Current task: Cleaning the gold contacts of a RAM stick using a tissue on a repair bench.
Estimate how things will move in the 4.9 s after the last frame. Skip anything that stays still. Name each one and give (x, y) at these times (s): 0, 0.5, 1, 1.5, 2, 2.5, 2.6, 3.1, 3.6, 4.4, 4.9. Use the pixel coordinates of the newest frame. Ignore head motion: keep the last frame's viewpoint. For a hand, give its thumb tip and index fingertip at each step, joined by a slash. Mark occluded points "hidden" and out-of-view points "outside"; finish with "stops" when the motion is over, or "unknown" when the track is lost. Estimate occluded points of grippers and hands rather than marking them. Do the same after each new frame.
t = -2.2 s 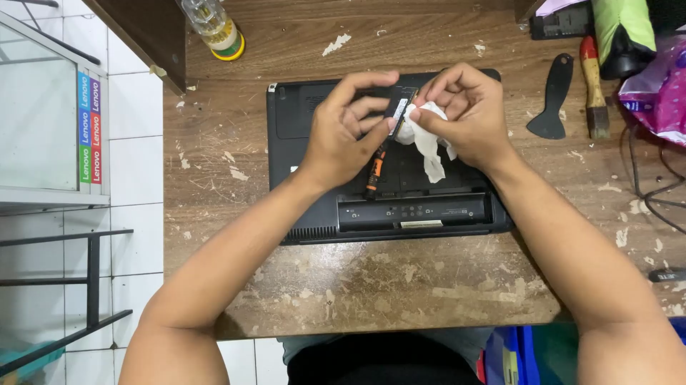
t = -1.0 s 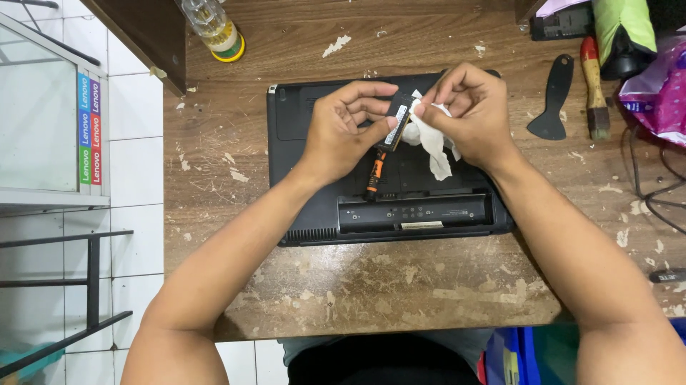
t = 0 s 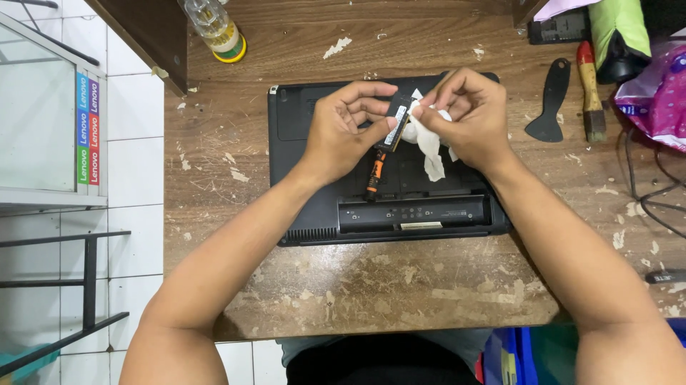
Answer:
black RAM stick: (396, 122) (398, 121) (379, 93) (392, 105) (389, 103) (396, 110) (394, 109) (399, 114) (401, 115) (405, 119) (401, 114)
white tissue: (428, 134) (447, 104) (438, 120) (430, 141) (430, 139) (431, 133) (425, 138) (422, 148) (420, 151) (420, 153) (418, 159)
left hand: (398, 124)/(394, 93) (398, 122)/(394, 92) (382, 101)/(381, 97) (380, 126)/(410, 102) (391, 112)/(382, 71) (396, 114)/(390, 113) (394, 113)/(388, 112) (399, 118)/(392, 118) (402, 123)/(396, 122) (404, 124)/(400, 126) (397, 115)/(396, 105)
right hand: (414, 108)/(438, 109) (451, 67)/(481, 67) (434, 91)/(436, 89) (409, 122)/(416, 104) (414, 121)/(420, 114) (411, 117)/(443, 91) (412, 119)/(435, 99) (414, 127)/(432, 96) (412, 126)/(425, 99) (412, 125)/(437, 102) (407, 137)/(431, 111)

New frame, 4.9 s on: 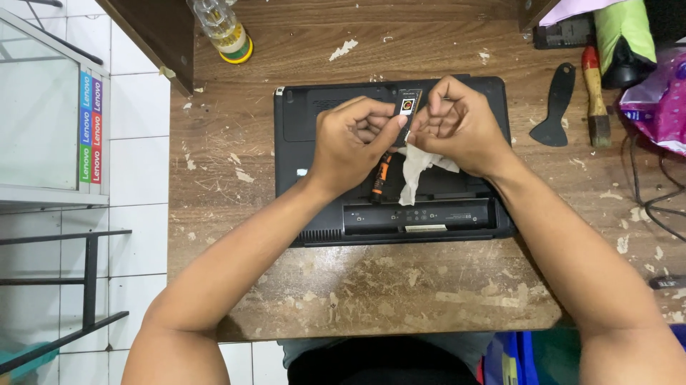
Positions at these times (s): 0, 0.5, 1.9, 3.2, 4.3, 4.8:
black RAM stick: (405, 117) (404, 117) (402, 123) (404, 131) (406, 132) (396, 115)
white tissue: (420, 161) (419, 162) (429, 130) (436, 136) (448, 111) (437, 127)
left hand: (401, 118)/(399, 108) (399, 119)/(396, 108) (404, 128)/(392, 126) (407, 133)/(399, 133) (406, 133)/(399, 128) (395, 115)/(392, 105)
right hand: (410, 139)/(434, 113) (409, 138)/(433, 118) (415, 119)/(441, 78) (420, 112)/(456, 84) (449, 80)/(484, 79) (422, 112)/(439, 97)

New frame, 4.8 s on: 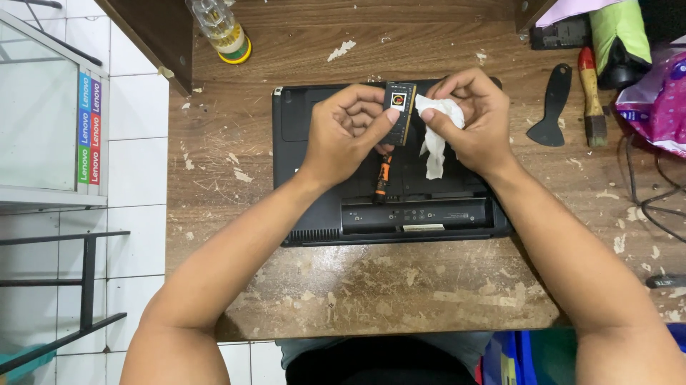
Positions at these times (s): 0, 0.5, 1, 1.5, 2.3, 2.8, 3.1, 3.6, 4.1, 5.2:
black RAM stick: (398, 113) (397, 110) (405, 123) (383, 113) (377, 110) (367, 108) (375, 113) (376, 117) (385, 126) (384, 123)
white tissue: (438, 126) (435, 125) (442, 113) (433, 126) (430, 125) (433, 127) (430, 127) (431, 132) (435, 135) (434, 137)
left hand: (396, 114)/(393, 103) (399, 117)/(391, 98) (404, 129)/(407, 118) (388, 112)/(402, 99) (393, 111)/(390, 100) (382, 104)/(379, 94) (393, 112)/(391, 100) (391, 115)/(386, 101) (399, 129)/(395, 120) (396, 122)/(389, 111)
right hand: (423, 111)/(440, 97) (422, 114)/(431, 104) (434, 90)/(447, 83) (420, 105)/(422, 98) (410, 108)/(410, 98) (431, 113)/(420, 112) (411, 114)/(415, 99) (409, 113)/(407, 110) (409, 124)/(425, 126) (408, 134)/(424, 129)

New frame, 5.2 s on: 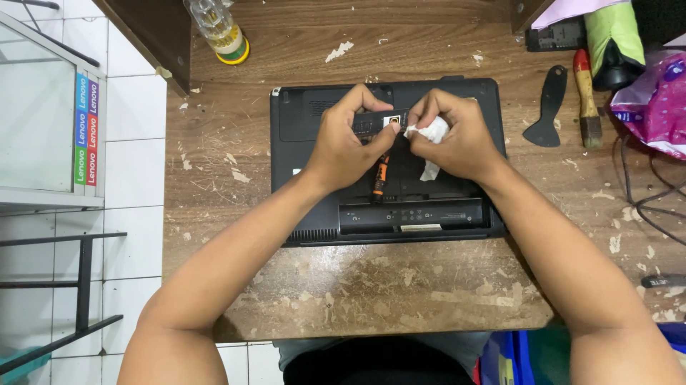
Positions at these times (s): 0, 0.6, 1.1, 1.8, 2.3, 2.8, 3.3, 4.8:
white tissue: (431, 137) (432, 131) (434, 135) (431, 134) (440, 126) (428, 134) (438, 130) (429, 140)
left hand: (392, 122)/(385, 111) (395, 128)/(392, 116) (398, 139)/(397, 127) (395, 135)/(394, 122) (390, 125)/(387, 112) (394, 125)/(389, 113) (393, 121)/(386, 108) (397, 125)/(391, 115)
right hand: (405, 134)/(420, 129) (410, 118)/(426, 119) (410, 129)/(425, 128) (409, 123)/(424, 122) (423, 107)/(441, 113) (408, 121)/(422, 122) (419, 114)/(435, 117) (410, 130)/(422, 128)

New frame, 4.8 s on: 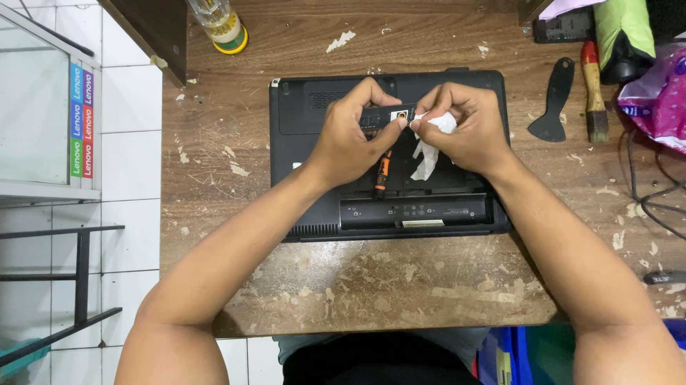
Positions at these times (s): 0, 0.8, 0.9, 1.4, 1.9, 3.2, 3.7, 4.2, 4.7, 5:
white tissue: (433, 135) (433, 128) (434, 125) (434, 132) (438, 123) (435, 128) (448, 110) (433, 130) stops
left hand: (401, 119)/(395, 108) (397, 115)/(390, 105) (398, 115)/(390, 105) (399, 121)/(396, 111) (401, 113)/(389, 109) (404, 115)/(393, 108) (398, 106)/(387, 98) (409, 117)/(379, 92) (390, 110)/(381, 88) (395, 111)/(386, 90)
right hand: (413, 124)/(426, 123) (413, 115)/(427, 116) (416, 110)/(431, 112) (413, 118)/(426, 119) (419, 105)/(442, 109) (415, 111)/(431, 112) (434, 84)/(454, 95) (406, 119)/(419, 106) (411, 122)/(409, 115) (420, 115)/(416, 112)

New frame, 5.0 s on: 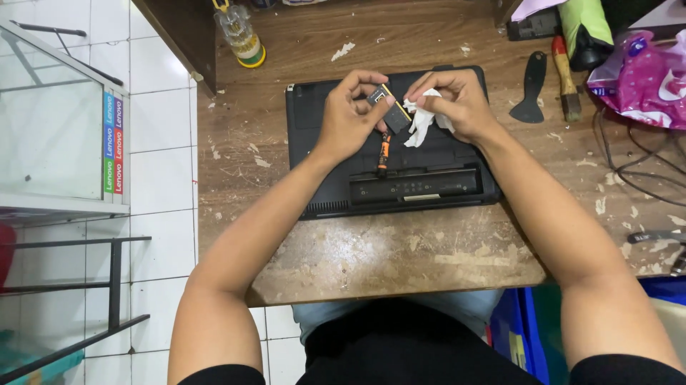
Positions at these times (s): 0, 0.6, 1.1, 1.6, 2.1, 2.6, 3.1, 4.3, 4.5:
black RAM stick: (389, 108) (392, 110) (391, 109) (391, 111) (390, 110) (395, 114) (381, 92) (396, 109) (399, 114)
white tissue: (426, 112) (422, 121) (425, 116) (423, 119) (421, 122) (424, 125) (421, 126) (425, 118) (425, 117)
left hand: (393, 99)/(385, 83) (394, 104)/(395, 82) (392, 104)/(393, 86) (395, 107)/(395, 87) (396, 107)/(396, 87) (401, 110)/(401, 92) (380, 87)/(375, 65) (401, 106)/(402, 85) (404, 112)/(406, 89)
right hand: (414, 102)/(411, 100) (403, 111)/(408, 103) (410, 107)/(412, 101) (407, 116)/(413, 95) (402, 116)/(410, 104) (406, 115)/(426, 92) (403, 122)/(424, 98) (406, 104)/(413, 96) (407, 100)/(415, 94)

